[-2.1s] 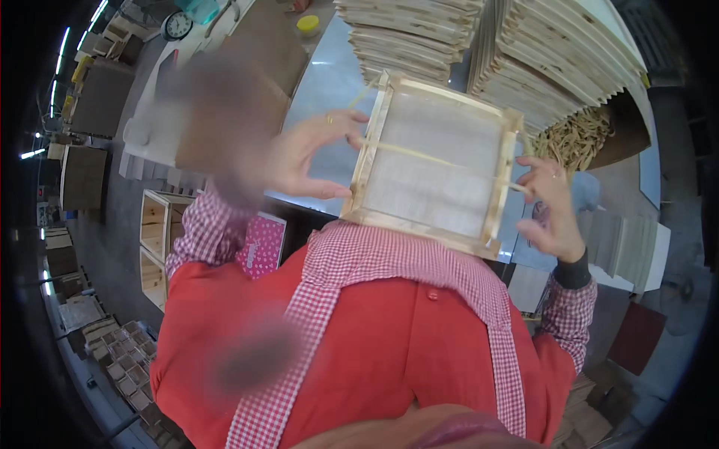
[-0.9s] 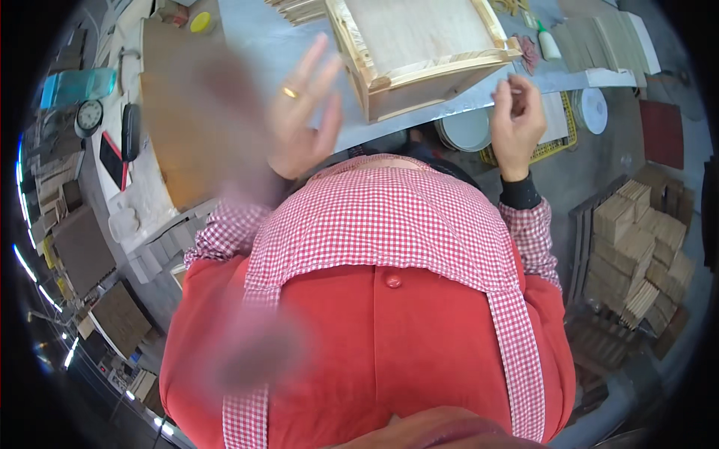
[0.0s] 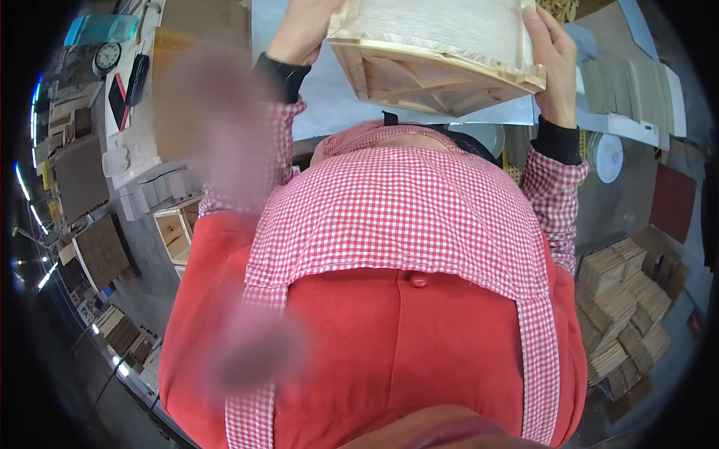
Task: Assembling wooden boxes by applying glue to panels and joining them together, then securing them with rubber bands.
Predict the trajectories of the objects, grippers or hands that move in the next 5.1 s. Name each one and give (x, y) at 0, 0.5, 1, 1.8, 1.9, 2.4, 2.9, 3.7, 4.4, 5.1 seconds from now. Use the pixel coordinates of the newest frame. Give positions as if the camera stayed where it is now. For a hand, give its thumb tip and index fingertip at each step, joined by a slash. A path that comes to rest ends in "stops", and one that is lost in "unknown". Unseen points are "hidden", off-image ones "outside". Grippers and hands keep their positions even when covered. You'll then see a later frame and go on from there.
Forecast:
wooden box: (436, 47) (427, 12) (414, 26) (407, 7) (416, 0) (416, 0) (407, 13) (403, 16) (412, 15) (412, 15)
tan rubber band: hidden hidden hidden outside outside (528, 18) (479, 9) outside outside (381, 75)
left hand: outside (308, 1)/(323, 0) (277, 24)/(286, 24) (298, 12)/(298, 5) (295, 4)/outside outside outside outside outside (341, 79)/(320, 72)
right hand: (517, 18)/(510, 8) (474, 13)/(473, 1) (511, 24)/(512, 25) outside outside outside outside outside outside (495, 79)/(519, 85)

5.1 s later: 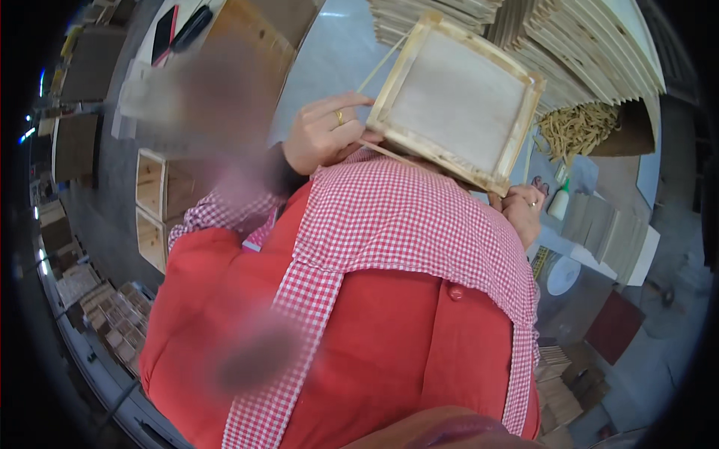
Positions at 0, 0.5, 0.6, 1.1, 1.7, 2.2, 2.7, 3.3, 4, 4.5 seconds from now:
wooden box: (455, 107) (455, 107) (455, 107) (456, 112) (451, 113) (435, 107) (447, 107) (440, 116) (422, 97) (354, 104)
tan rubber band: (399, 157) (413, 142) (410, 147) (421, 133) (422, 160) (436, 164) hidden hidden hidden hidden
left hand: (366, 143)/(353, 130) (374, 121)/(371, 120) (375, 122)/(372, 121) (374, 84)/(380, 76) (397, 54)/(408, 58) (370, 72)/(380, 74) (411, 18)/(413, 23) (412, 70)/(407, 79) (360, 59)/(369, 64) (306, 127)/(322, 119)
right hand: (487, 198)/(503, 212) (500, 177)/(510, 165) (502, 176)/(511, 164) (537, 149)/(530, 143) (525, 104)/(518, 93) (517, 90)/(513, 83) (452, 165)/(443, 162) (508, 142)/(516, 125) (549, 159)/(552, 156) (527, 182)/(535, 181)

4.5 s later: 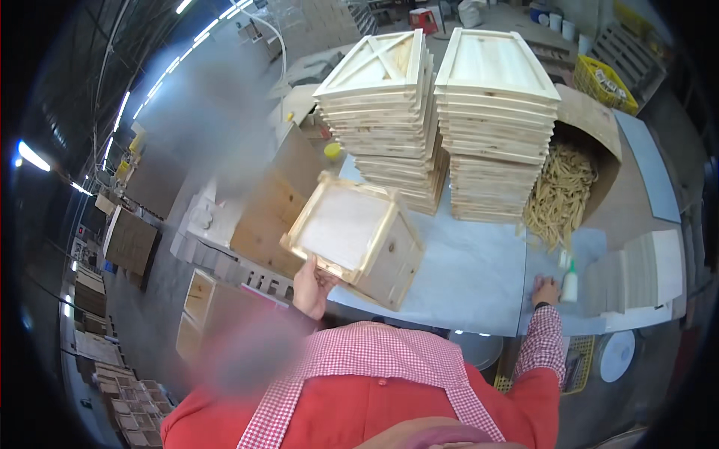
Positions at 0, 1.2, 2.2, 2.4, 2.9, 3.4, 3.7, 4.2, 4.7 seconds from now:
wooden box: (355, 240) (373, 230) (366, 236) (366, 236) (373, 258) (370, 265) (368, 261) (359, 258) (375, 279)
tan rubber band: hidden (387, 276) (391, 276) (391, 276) (370, 287) (377, 286) (385, 284) (380, 276) (389, 270)
pink rag: (541, 285) (381, 231) (540, 294) stops
left hand: (316, 251)/(329, 249) (335, 266)/(329, 242) (308, 282)/(309, 272) (308, 247)/(318, 245) (322, 207)/(333, 207) (317, 208)/(334, 208) (307, 244)/(330, 242) (335, 256)/(336, 250) (339, 277)/(355, 280)
right hand: (538, 283)/(547, 278) (413, 219)/(419, 201) (543, 285)/(556, 277) (485, 237)/(488, 234) (408, 189)/(405, 181) (423, 208)/(422, 197) (439, 266)/(440, 257) (411, 253)/(422, 248) (358, 217)/(380, 210)

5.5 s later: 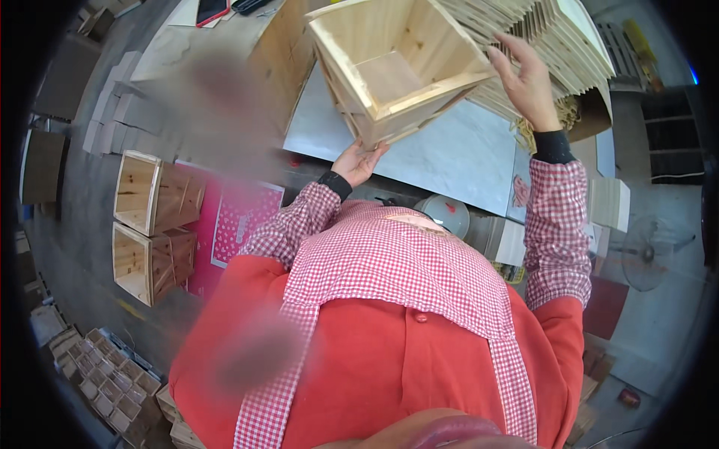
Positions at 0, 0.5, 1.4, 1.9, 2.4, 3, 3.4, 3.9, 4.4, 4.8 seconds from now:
wooden box: (393, 70) (383, 64) (398, 66) (397, 66) (441, 89) (428, 89) (411, 97) (409, 104) (401, 89) (414, 81)
tan rubber band: hidden hidden hidden hidden (442, 97) (429, 116) (398, 104) (384, 105) (389, 75) (391, 63)
tan rubber band: (410, 122) (398, 113) (399, 126) (405, 125) (412, 125) (408, 140) (396, 142) stops
left hand: (359, 138)/(380, 141) (357, 106)/(351, 102) (349, 107)/(339, 101) (310, 12)/(314, 18) (392, 42)/(385, 44) (376, 63)/(380, 71) (380, 70)/(384, 75) (365, 77)/(371, 86) (374, 30)/(384, 40) (387, 1)/(389, 11)
right hand: (490, 52)/(492, 35) (469, 55)/(462, 62) (475, 78)/(467, 80) (467, 86)/(455, 85) (504, 87)/(498, 76) (457, 103)/(455, 74) (413, 113)/(390, 99) (416, 109)/(398, 96) (416, 113)/(398, 99) (415, 116)/(398, 102)

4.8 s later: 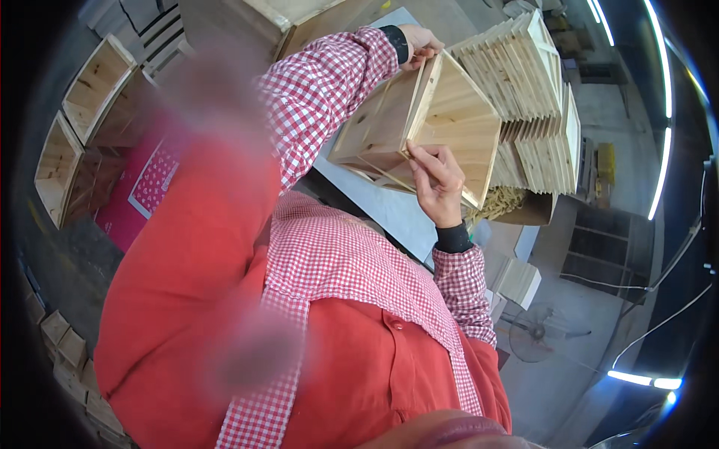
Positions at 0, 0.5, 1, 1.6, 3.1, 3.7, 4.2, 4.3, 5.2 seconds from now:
wooden box: (427, 129) (437, 132) (429, 133) (411, 140) (423, 153) (425, 149) (432, 140) (432, 145) (448, 164)
tan rubber band: (416, 101) (407, 112) (400, 169) (388, 159) (478, 119) (473, 117) (475, 107) (474, 111) (474, 114)
tan rubber band: (376, 168) (382, 174) (388, 179) (382, 172) (413, 152) (409, 154) (415, 148) (415, 155) (438, 178)
left hand: (443, 44)/(438, 52) (439, 46)/(433, 55) (453, 54)/(451, 36) (464, 80)/(462, 64) (421, 101)/(417, 76) (409, 92)/(404, 78) (409, 105)/(397, 89) (411, 110)/(398, 94) (425, 164)/(425, 159)
right hand: (416, 162)/(413, 144) (417, 163)/(414, 144) (493, 134)/(502, 120) (494, 139)/(495, 123) (470, 172)/(464, 179) (465, 170)/(462, 177) (474, 162)/(472, 168) (473, 166)/(471, 171) (497, 135)/(503, 135)

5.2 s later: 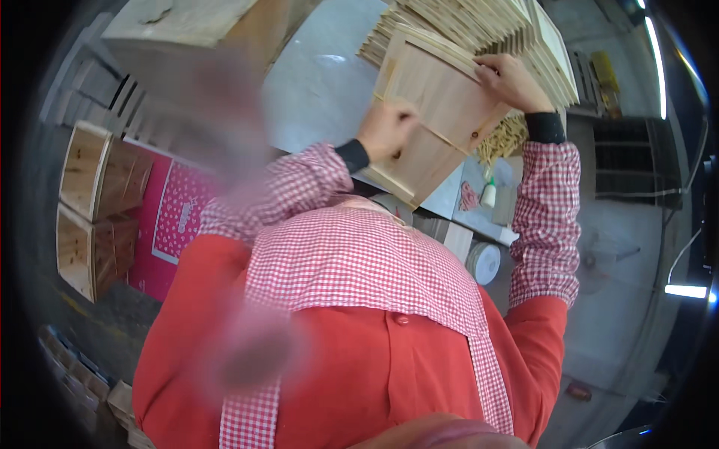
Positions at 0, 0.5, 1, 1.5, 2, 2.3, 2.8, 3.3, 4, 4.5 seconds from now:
wooden box: (438, 112) (461, 136) (458, 139) (459, 136) (450, 133) (419, 120) (409, 80) (419, 84) stops
tan rubber band: (433, 130) (445, 156) (447, 163) (451, 160) (440, 142) (403, 136) (349, 90) (378, 102) (442, 133) hidden
left hand: (415, 121)/(413, 116) (391, 111)/(388, 120) (377, 124)/(377, 131) (376, 135)/(375, 142) (376, 117)/(373, 108) (376, 122)/(365, 95) (349, 138)/(336, 109) (374, 117)/(359, 43) (373, 148)/(378, 83) (396, 155)/(397, 78)
right hand: (474, 65)/(481, 64) (485, 97)/(495, 111) (496, 103)/(499, 110) (476, 96)/(492, 88) (497, 117)/(505, 105) (480, 116)/(486, 99) (456, 130)/(455, 111) (380, 134)/(375, 112) (372, 160)/(379, 153) (403, 162)/(410, 160)

